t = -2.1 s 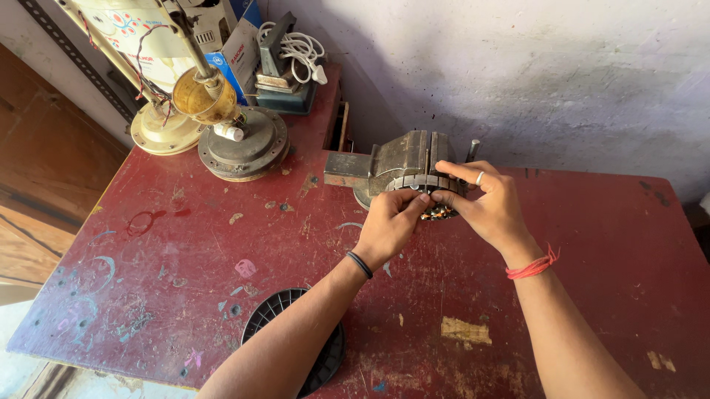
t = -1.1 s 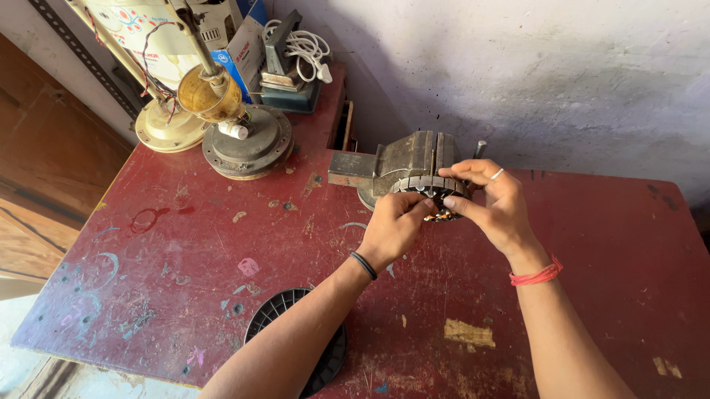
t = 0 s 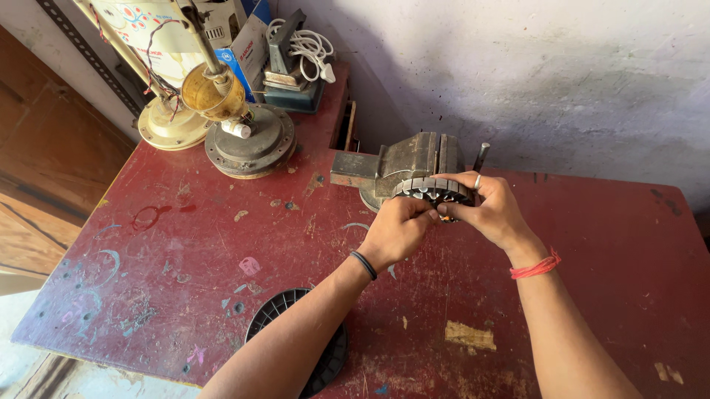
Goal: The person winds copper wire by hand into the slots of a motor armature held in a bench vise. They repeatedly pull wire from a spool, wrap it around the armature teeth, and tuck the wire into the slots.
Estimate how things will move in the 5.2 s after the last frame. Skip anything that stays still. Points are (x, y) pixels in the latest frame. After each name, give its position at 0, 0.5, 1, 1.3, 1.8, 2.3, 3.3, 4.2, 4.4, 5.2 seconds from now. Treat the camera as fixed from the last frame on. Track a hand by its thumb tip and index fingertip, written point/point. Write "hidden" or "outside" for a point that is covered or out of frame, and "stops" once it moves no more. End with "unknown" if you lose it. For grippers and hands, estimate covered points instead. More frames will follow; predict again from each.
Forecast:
thin copper wire: (436, 212) (431, 224) (434, 232) (437, 238) (440, 248) (441, 259) (432, 266) (437, 198) (437, 197) (424, 193)
left hand: (435, 213)/(435, 221) (430, 229)/(428, 244) (435, 245)/(434, 258) (441, 254)/(441, 266) (440, 274)/(442, 286) (445, 315)/(444, 325) (433, 205)/(431, 155) (431, 195)/(436, 161) (433, 195)/(436, 161) (420, 190)/(405, 207)
right hand: (441, 209)/(436, 181) (443, 212)/(437, 186) (445, 206)/(446, 183) (445, 202)/(444, 185) (443, 201)/(441, 187) (477, 208)/(483, 199) (430, 335)/(426, 326) (441, 195)/(456, 164) (444, 198)/(461, 161) (448, 214)/(460, 193)

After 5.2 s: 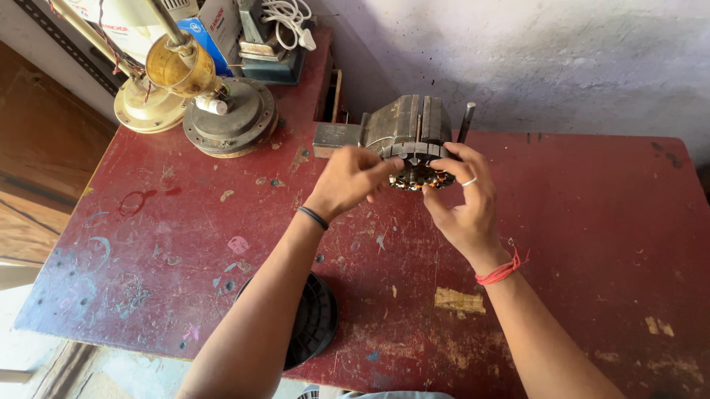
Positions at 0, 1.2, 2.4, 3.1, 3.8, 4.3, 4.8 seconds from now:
thin copper wire: (402, 165) (417, 174) (426, 163) (418, 160) (416, 181) (413, 202) (416, 209)
left hand: (396, 163)/(383, 182) (402, 165)/(416, 167) (418, 172)/(418, 172) (413, 169)/(414, 181) (413, 185)/(412, 192) (412, 206)/(410, 219) (417, 236)/(417, 246)
right hand: (426, 186)/(436, 164) (428, 181)/(430, 175) (441, 149)/(441, 142) (429, 138)/(426, 140) (426, 141)/(422, 143) (469, 142)/(471, 139) (422, 190)/(423, 180)

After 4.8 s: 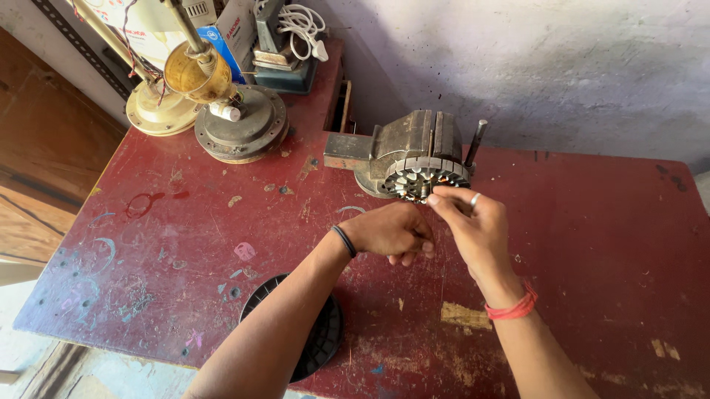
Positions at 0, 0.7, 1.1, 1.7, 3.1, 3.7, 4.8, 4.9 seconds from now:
thin copper wire: (429, 219) (423, 235) (423, 258) (418, 194) (426, 197) (447, 203) (435, 190) (434, 189)
left hand: (430, 246)/(429, 256) (416, 186)/(412, 160) (428, 185)/(426, 147) (409, 195)/(401, 193) (421, 216)/(417, 219) (439, 215)/(446, 210) (424, 197)/(428, 196) (424, 198)/(428, 196)
right hand: (436, 201)/(436, 192) (425, 275)/(422, 271) (403, 353)/(402, 346) (428, 198)/(444, 148) (433, 197)/(429, 186) (439, 206)/(430, 196) (446, 186)/(450, 172) (443, 185)/(443, 168)

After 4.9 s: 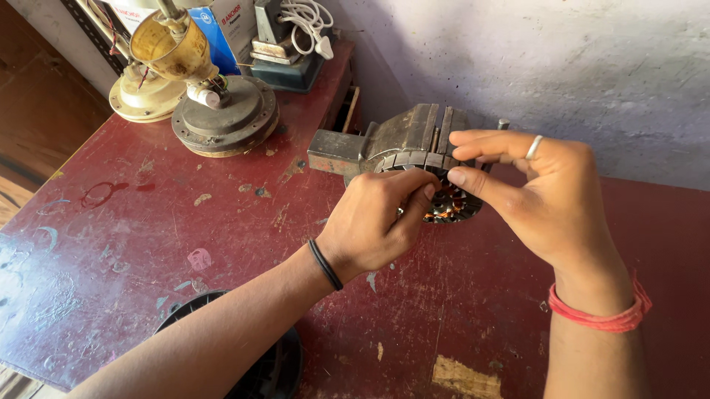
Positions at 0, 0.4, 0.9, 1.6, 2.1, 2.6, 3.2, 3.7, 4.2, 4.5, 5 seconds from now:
thin copper wire: (442, 180) (437, 169) (434, 164) (430, 167) (427, 176) (430, 182) (430, 191) (431, 196) (436, 201) (437, 202) (440, 206)
left hand: (427, 190)/(432, 190) (427, 176)/(427, 178) (431, 169)/(428, 167) (424, 169)/(419, 175) (419, 175)/(416, 186) (419, 185)/(422, 193) (416, 198)/(422, 203) (424, 210)/(426, 222) (431, 220)/(431, 230) (434, 226)/(430, 236) (439, 239)/(441, 246)
right hand: (454, 174)/(456, 149) (450, 175)/(446, 143) (445, 175)/(439, 147) (446, 194)/(441, 144) (443, 193)/(441, 147) (441, 196)/(434, 157) stops

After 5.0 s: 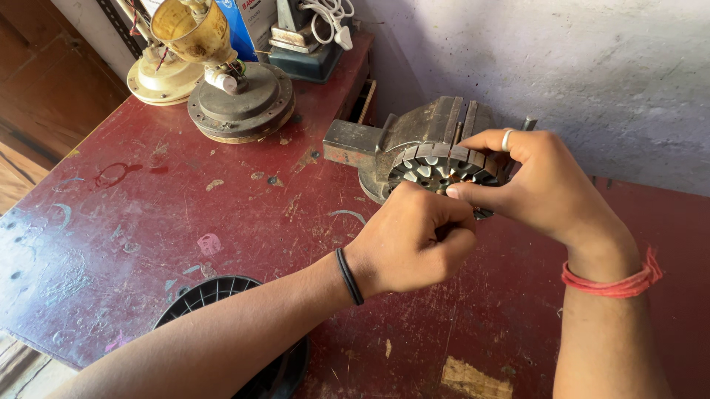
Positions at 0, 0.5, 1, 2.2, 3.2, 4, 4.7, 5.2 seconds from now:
thin copper wire: (461, 204) (465, 204) (466, 210) (464, 189) (460, 179) (452, 194) (458, 206) (464, 213)
left hand: (458, 238)/(460, 245) (457, 243)/(457, 254) (464, 277)/(461, 282) (452, 187)/(461, 182) (455, 175)/(447, 209) (446, 198)/(436, 229) (453, 222)/(439, 251) (469, 245)/(449, 267)
right hand: (456, 193)/(457, 159) (455, 185)/(459, 147) (470, 195)/(475, 157) (485, 202)/(472, 186) (475, 190)/(473, 150) (463, 189)/(460, 160) (457, 194)/(463, 167) (461, 196)/(463, 168)

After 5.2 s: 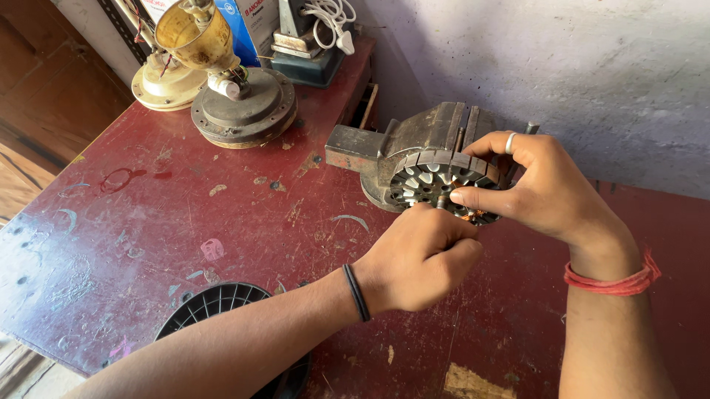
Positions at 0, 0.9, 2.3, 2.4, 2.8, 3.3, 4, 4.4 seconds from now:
thin copper wire: (465, 215) (470, 222) (465, 190) (469, 188) (470, 186) (464, 179) (455, 173) (444, 169)
left hand: (469, 247)/(450, 269) (492, 303)/(475, 316) (482, 218)/(489, 242) (463, 181)/(477, 201) (456, 179)/(465, 190) (459, 183)/(464, 199) (444, 168)/(450, 183) (426, 159)/(439, 175)
right hand: (462, 198)/(463, 169) (466, 194)/(462, 164) (489, 205)/(476, 194) (486, 203)/(475, 194) (490, 194)/(483, 184) (478, 179)/(467, 165) (480, 176)/(471, 143) (475, 203)/(461, 144)

